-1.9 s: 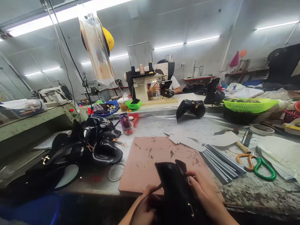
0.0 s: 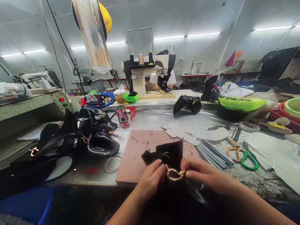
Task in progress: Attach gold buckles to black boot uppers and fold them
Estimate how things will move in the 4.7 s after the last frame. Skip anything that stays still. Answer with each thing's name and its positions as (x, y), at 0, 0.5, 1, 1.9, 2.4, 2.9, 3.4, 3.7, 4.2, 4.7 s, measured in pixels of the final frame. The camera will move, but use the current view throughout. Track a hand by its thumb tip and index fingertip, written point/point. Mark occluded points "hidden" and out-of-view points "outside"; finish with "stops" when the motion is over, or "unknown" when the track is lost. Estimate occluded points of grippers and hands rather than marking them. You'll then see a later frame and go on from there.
black boot upper with strap and gold buckle: (172, 172) (175, 172) (179, 166) (184, 170) (181, 167) (178, 170) (179, 168) (183, 170) (176, 180) (176, 179)
left hand: (166, 164)/(169, 173) (178, 175)/(178, 167) (178, 176)/(180, 173) (173, 168)/(174, 164) (175, 172)/(172, 173) (173, 179)/(174, 165) (175, 175)/(178, 173) (169, 173)/(177, 171) (166, 160)/(167, 163) (163, 163)/(167, 165)
right hand: (183, 175)/(184, 179) (185, 167)/(185, 170) (201, 167)/(202, 178) (181, 158)/(174, 148) (181, 170)/(177, 164) (173, 170)/(174, 164) (177, 171)/(179, 169) (179, 172)/(184, 171) (183, 173)/(182, 175) (177, 171)/(184, 174)

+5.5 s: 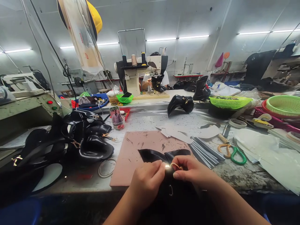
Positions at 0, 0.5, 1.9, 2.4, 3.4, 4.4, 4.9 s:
black boot upper with strap and gold buckle: (169, 182) (168, 183) (163, 182) (160, 182) (160, 183) (165, 184) (167, 185)
left hand: (162, 171)/(166, 167) (162, 174)/(168, 173) (161, 171)/(164, 165) (159, 167)/(157, 162) (160, 172)/(160, 168) (156, 170)/(163, 170) (162, 173)/(168, 174)
right hand: (172, 175)/(178, 173) (166, 166)/(172, 169) (166, 172)/(168, 170) (165, 173)/(162, 172) (164, 177)/(166, 172) (172, 178)/(167, 170) (173, 180)/(168, 169)

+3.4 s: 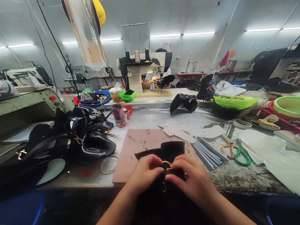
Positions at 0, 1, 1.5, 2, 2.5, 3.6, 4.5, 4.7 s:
black boot upper with strap and gold buckle: (163, 181) (168, 182) (170, 183) (172, 186) (172, 186) stops
left hand: (163, 170)/(164, 166) (159, 168)/(167, 168) (165, 171)/(171, 172) (169, 173)/(175, 173) (169, 173)/(174, 172) (170, 172)/(169, 174) (168, 178)/(172, 175) (171, 175)/(169, 171)
right hand: (167, 175)/(170, 171) (176, 177)/(171, 168) (177, 178)/(172, 168) (179, 181)/(171, 173) (179, 180)/(174, 172) (175, 178)/(166, 172) (175, 183)/(177, 176) (175, 181)/(175, 177)

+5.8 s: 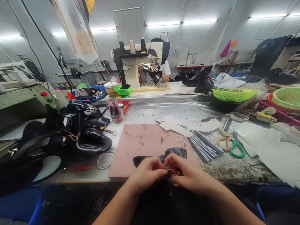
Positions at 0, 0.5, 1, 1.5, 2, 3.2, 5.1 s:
black boot upper with strap and gold buckle: (165, 184) (165, 184) (164, 184) (164, 183) (163, 182) (164, 180) (158, 136)
left hand: (167, 172)/(161, 172) (167, 177)/(166, 169) (165, 171)/(164, 168) (166, 168)/(167, 169) (163, 165)/(163, 163) (166, 167)/(159, 164) (158, 148)/(159, 131)
right hand: (172, 179)/(167, 170) (175, 177)/(166, 170) (170, 173)/(166, 164) (170, 179)/(164, 166) (170, 174)/(164, 164) (172, 172)/(164, 167) (168, 132)/(164, 128)

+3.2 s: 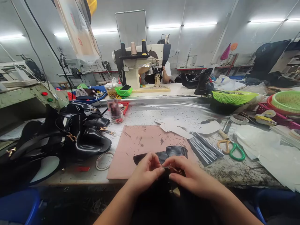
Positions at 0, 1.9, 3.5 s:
black boot upper with strap and gold buckle: (164, 182) (158, 138) (145, 143)
left hand: (165, 169)/(159, 166) (158, 150)/(159, 133) unknown
right hand: (172, 175)/(163, 169) (168, 134)/(164, 130) (163, 146)/(154, 140)

